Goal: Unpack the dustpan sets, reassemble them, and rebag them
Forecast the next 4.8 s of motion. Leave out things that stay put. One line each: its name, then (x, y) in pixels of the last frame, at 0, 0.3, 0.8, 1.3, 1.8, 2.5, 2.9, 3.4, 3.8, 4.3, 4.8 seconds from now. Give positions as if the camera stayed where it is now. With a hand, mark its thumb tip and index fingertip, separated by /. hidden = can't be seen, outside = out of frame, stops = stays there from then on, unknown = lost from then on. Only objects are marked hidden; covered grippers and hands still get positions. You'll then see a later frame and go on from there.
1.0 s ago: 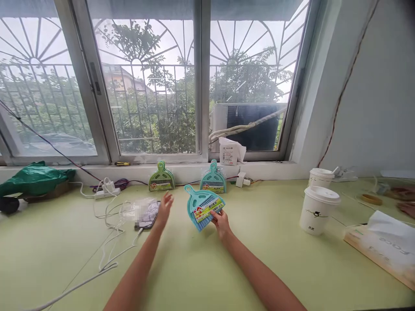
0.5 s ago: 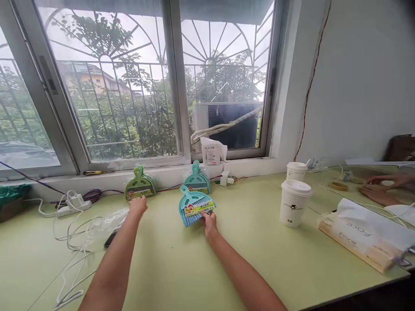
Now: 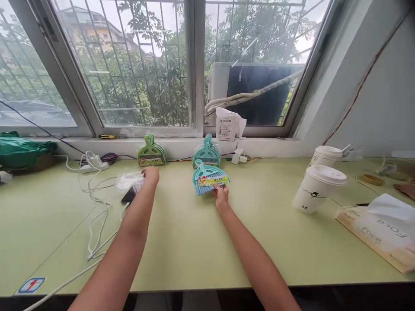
teal dustpan and brush set: (209, 179) (210, 179) (209, 177) (198, 191) (191, 194) (193, 181) (197, 177) (198, 177) (200, 175) (203, 176) (200, 176)
clear plastic bag: (130, 181) (170, 175) (170, 187) (165, 185) (170, 179) (183, 165) (191, 165) (195, 168) (200, 168) (203, 171) (200, 173)
left hand: (161, 174)/(157, 174) (171, 183)/(179, 182) (184, 192)/(185, 183) (171, 193)/(176, 188) (173, 186)/(176, 181) (178, 175)/(184, 174) (188, 180)/(192, 176) (194, 186)/(195, 180) (195, 185)/(196, 179) (198, 189)/(194, 179) (197, 189)/(191, 179)
right hand: (214, 183)/(217, 181) (215, 185)/(218, 182) (215, 183)/(218, 180) (209, 190)/(210, 185) (200, 194)/(202, 189) (202, 184)/(205, 182) (204, 182)/(209, 180) (204, 183)/(209, 180) (207, 182)/(212, 178) (214, 179)/(213, 179) (207, 181)/(210, 178)

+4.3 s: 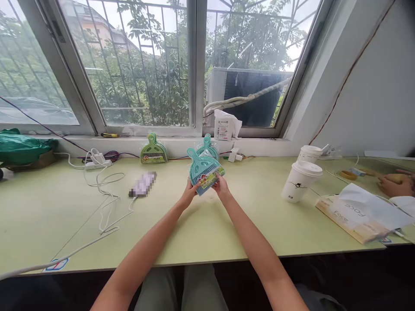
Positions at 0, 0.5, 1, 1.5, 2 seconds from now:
teal dustpan and brush set: (205, 171) (202, 171) (203, 172) (187, 171) (196, 178)
clear plastic bag: (205, 167) (202, 168) (203, 169) (188, 172) (196, 178)
left hand: (201, 182)/(197, 174) (200, 182)/(194, 174) (199, 183)/(195, 177) (184, 178)/(181, 171) (191, 185)/(193, 181)
right hand: (214, 173)/(213, 174) (209, 176)/(211, 173) (206, 179)/(210, 175) (212, 181)/(212, 175) (210, 178)/(209, 179)

